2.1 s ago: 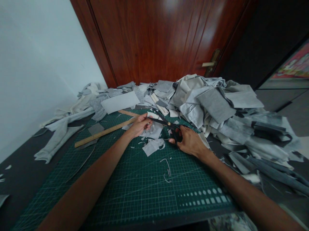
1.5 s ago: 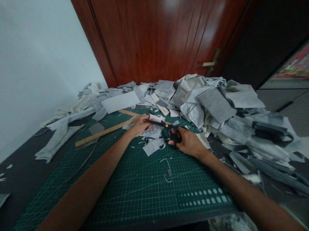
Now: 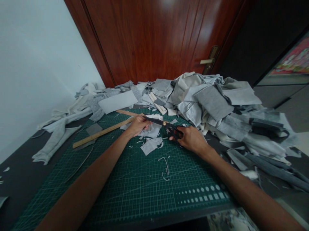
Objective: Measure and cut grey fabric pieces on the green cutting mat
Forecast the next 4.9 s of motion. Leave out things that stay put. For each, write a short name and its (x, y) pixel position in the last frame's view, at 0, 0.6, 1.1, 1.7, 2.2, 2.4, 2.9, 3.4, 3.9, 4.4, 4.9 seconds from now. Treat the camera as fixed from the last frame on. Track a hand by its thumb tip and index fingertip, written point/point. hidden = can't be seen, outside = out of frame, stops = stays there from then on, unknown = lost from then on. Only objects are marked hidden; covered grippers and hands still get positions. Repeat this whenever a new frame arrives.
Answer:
black tailor scissors: (165, 124) (165, 123) (171, 118) (172, 118) (180, 117) (184, 117) (188, 123) (186, 118) (184, 112) (181, 111) (179, 114)
narrow grey fabric strip: hidden hidden hidden hidden hidden hidden hidden (180, 114) (163, 94) (156, 103) (155, 102)
left hand: (153, 123)/(150, 124) (155, 123)/(151, 121) (155, 121)/(156, 116) (152, 114)/(152, 117) (151, 115)/(147, 128) (151, 115)/(145, 127) (149, 114)/(145, 126) (149, 113)/(145, 126) stops
right hand: (171, 137)/(177, 136) (171, 136)/(177, 136) (176, 131)/(179, 134) (175, 129)/(180, 131) (183, 128)/(188, 126) (187, 128)/(193, 130) (189, 131)/(198, 130) (184, 125)/(190, 128) (179, 125)/(182, 126) (178, 127)/(182, 127) (177, 128)/(181, 128)

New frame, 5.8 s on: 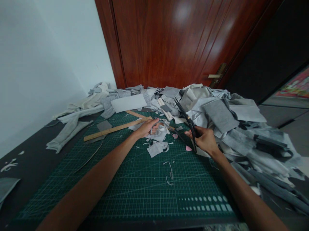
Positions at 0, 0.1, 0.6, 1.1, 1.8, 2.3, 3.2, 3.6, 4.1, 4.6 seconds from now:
black tailor scissors: (189, 121) (188, 122) (179, 128) (188, 124) (182, 129) (179, 131) (179, 132) (186, 134) (183, 123) (173, 131)
narrow grey fabric strip: (167, 125) (167, 125) (160, 121) (164, 121) (160, 111) (160, 118) (157, 120) (158, 120) (155, 118) (162, 122)
left hand: (160, 119)/(154, 128) (160, 119)/(154, 127) (155, 117)/(152, 123) (157, 120)/(152, 125) (158, 115)/(156, 122) (159, 118)/(159, 125) (150, 109)/(153, 120) (151, 110)/(154, 120) (150, 110)/(154, 120) (162, 120)/(162, 128)
right hand: (185, 133)/(189, 134) (185, 133)/(190, 134) (185, 139)/(189, 137) (186, 133)/(193, 139) (183, 137)/(184, 145) (181, 140)/(180, 146) (180, 142)/(185, 145) (191, 144)/(197, 145) (185, 134)/(185, 141) (172, 143)/(175, 145)

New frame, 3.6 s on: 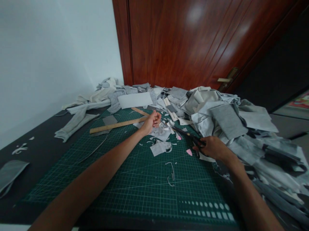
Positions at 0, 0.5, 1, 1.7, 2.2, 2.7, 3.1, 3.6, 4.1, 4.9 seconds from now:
black tailor scissors: (190, 136) (189, 124) (177, 132) (180, 129) (180, 129) (175, 130) (170, 135) (172, 135) (189, 128) (190, 128)
narrow grey fabric strip: (163, 119) (161, 117) (167, 122) (138, 139) (131, 142) (136, 132) (153, 123) (154, 123) (148, 141) (147, 142)
left hand: (157, 108)/(159, 118) (156, 108)/(159, 118) (168, 120)/(166, 127) (131, 130)/(139, 133) (127, 138)/(130, 140) (139, 128)/(137, 130) (155, 130)/(152, 128) (148, 123)/(151, 127) (145, 123)/(151, 130) (150, 129)/(153, 136)
right hand: (195, 147)/(200, 148) (191, 136)/(189, 143) (176, 143)/(178, 146) (185, 141)/(187, 138) (184, 141)/(186, 139) (181, 144)/(182, 141) (176, 150)/(178, 146) (178, 146)/(180, 148) (186, 135)/(182, 141) (184, 135)/(188, 146)

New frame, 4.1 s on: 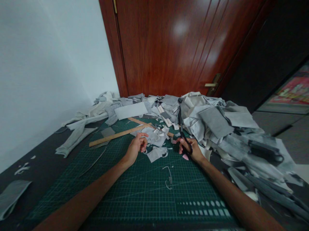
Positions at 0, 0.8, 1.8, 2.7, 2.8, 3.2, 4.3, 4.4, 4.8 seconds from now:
black tailor scissors: (182, 133) (159, 142) (171, 146) (164, 145) (162, 147) (161, 148) (182, 135) (186, 136) (186, 136)
long grey fabric rectangle: (152, 136) (152, 136) (152, 136) (141, 139) (142, 137) (143, 140) (151, 172) stops
frayed grey fabric patch: (157, 154) (157, 154) (157, 154) (157, 154) (157, 154) (157, 154) (154, 143) (151, 135) (150, 138)
left hand: (141, 132)/(148, 138) (146, 137)/(150, 143) (144, 139)/(148, 134) (142, 131)/(138, 124) (142, 132)/(140, 125) (144, 133)/(143, 131) (156, 158)/(162, 155) (152, 152)/(157, 146) (140, 138)/(144, 136)
right hand: (179, 140)/(177, 146) (178, 139)/(183, 149) (171, 150)/(172, 148) (173, 152)/(174, 145) (172, 153)/(172, 146) (171, 154)/(172, 147) (186, 143)/(190, 137) (186, 143)/(190, 137) (186, 142)/(188, 134)

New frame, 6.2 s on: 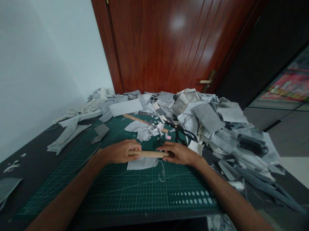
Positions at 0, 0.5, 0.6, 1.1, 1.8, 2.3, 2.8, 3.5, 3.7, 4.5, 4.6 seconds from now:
pink tailor's chalk: (168, 137) (168, 137) (168, 137) (167, 137) (174, 131) (165, 142) (157, 150) (153, 158) (153, 158) (156, 156) (157, 156)
left hand: (140, 157)/(140, 155) (143, 164)/(144, 158) (144, 164)/(144, 159) (146, 161)/(142, 160) (152, 162)/(150, 156) (149, 155)/(153, 154) (148, 153)/(152, 155) (149, 153)/(150, 156) (149, 153)/(151, 156) (150, 157)/(150, 158) (150, 157)/(150, 158)
right hand: (163, 160)/(157, 151) (166, 162)/(158, 156) (165, 163)/(158, 157) (169, 140)/(168, 137) (174, 132)/(173, 133) (165, 142)/(163, 141) (158, 151)/(155, 152) (152, 159)/(153, 159) (153, 160)/(153, 160) (156, 159)/(156, 160) (158, 159)/(157, 160)

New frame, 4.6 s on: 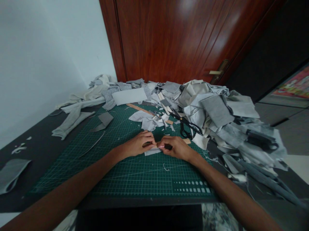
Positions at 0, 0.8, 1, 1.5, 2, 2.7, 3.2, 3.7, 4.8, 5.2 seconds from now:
pink tailor's chalk: (161, 146) (167, 146) (169, 146) (173, 146) (166, 145) (166, 147) (161, 147) (151, 149) (151, 148) (146, 151)
left hand: (155, 146)/(154, 147) (154, 146)/(154, 148) (155, 146)/(154, 147) (155, 146)/(154, 148) (151, 152)/(156, 148) (151, 154)/(156, 148) (149, 155)/(154, 149) stops
right hand: (162, 148)/(161, 150) (167, 148)/(166, 149) (169, 147)/(169, 148) (174, 147)/(173, 147) (166, 147)/(166, 148) (167, 148)/(166, 150) (161, 148)/(160, 149) (151, 151)/(151, 151) (151, 150)/(152, 151) (146, 152)/(146, 152)

